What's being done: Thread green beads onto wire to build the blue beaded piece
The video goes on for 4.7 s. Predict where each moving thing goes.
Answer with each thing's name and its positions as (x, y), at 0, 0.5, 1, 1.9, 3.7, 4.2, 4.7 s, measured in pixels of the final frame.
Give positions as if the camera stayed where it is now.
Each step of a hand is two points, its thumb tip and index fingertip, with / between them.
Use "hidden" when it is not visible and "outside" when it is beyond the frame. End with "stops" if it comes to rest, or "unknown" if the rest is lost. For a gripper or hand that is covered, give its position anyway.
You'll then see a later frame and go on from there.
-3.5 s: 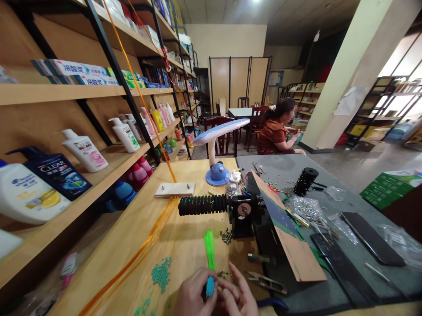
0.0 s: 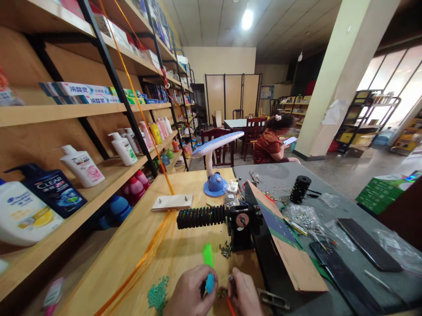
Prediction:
blue beaded piece: (210, 284) (210, 283) (210, 283) (204, 282) hidden (190, 279) (193, 280)
right hand: (225, 282)/(225, 273) (226, 278)/(224, 282) unknown

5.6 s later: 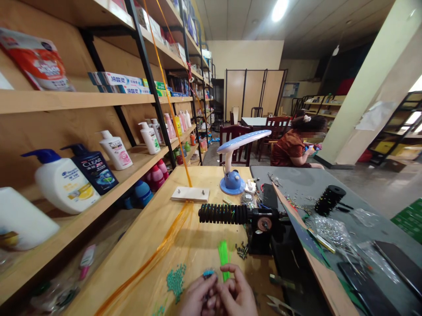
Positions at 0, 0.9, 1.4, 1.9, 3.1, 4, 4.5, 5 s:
blue beaded piece: (208, 274) (208, 275) (208, 276) (201, 280) (205, 278) (191, 252) (195, 263) (189, 256)
left hand: (217, 273)/(213, 287) (216, 273)/(214, 290) (219, 276)/(217, 281) (215, 277)/(212, 289) (218, 277)/(215, 283) (200, 243)/(203, 244) (211, 263)/(210, 269) unknown
right hand: (219, 281)/(220, 272) (220, 278)/(221, 270) (222, 278)/(221, 270) (225, 273)/(216, 271) (221, 272)/(224, 284) (203, 275)/(210, 288) (212, 266)/(212, 276) (200, 266)/(202, 277)

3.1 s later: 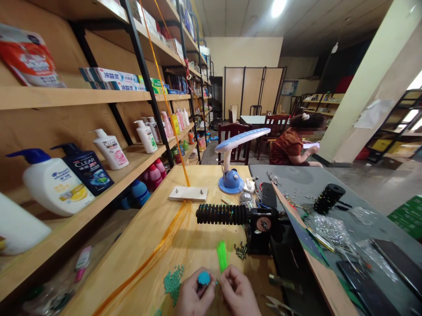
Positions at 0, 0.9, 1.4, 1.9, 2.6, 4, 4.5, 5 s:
blue beaded piece: (204, 279) (189, 253) (193, 264) (187, 258) (179, 250) (175, 261) (173, 260) (198, 282)
left hand: (217, 278)/(214, 285) (198, 244)/(202, 245) (209, 265)/(209, 271) unknown
right hand: (219, 274)/(223, 285) (202, 276)/(209, 289) (211, 268)/(211, 277) (198, 267)/(200, 279) (200, 270)/(202, 282) unknown

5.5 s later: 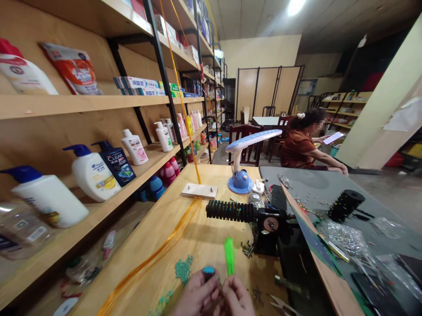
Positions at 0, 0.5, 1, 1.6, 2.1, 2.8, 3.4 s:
left hand: (219, 274)/(216, 282) (220, 279)/(219, 283) (220, 278)/(219, 284) (219, 274)/(214, 279) (220, 267)/(218, 272) (222, 276)/(220, 277) (226, 278)/(221, 278)
right hand: (221, 280)/(222, 292) (223, 278)/(222, 291) (224, 280)/(222, 289) (222, 278)/(221, 288) (221, 273)/(221, 279) (232, 276)/(232, 286) (227, 284)/(227, 295)

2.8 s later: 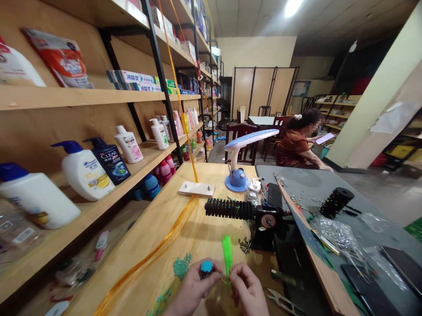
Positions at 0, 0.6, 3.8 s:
right hand: (231, 271)/(231, 282) (227, 279)/(226, 290) unknown

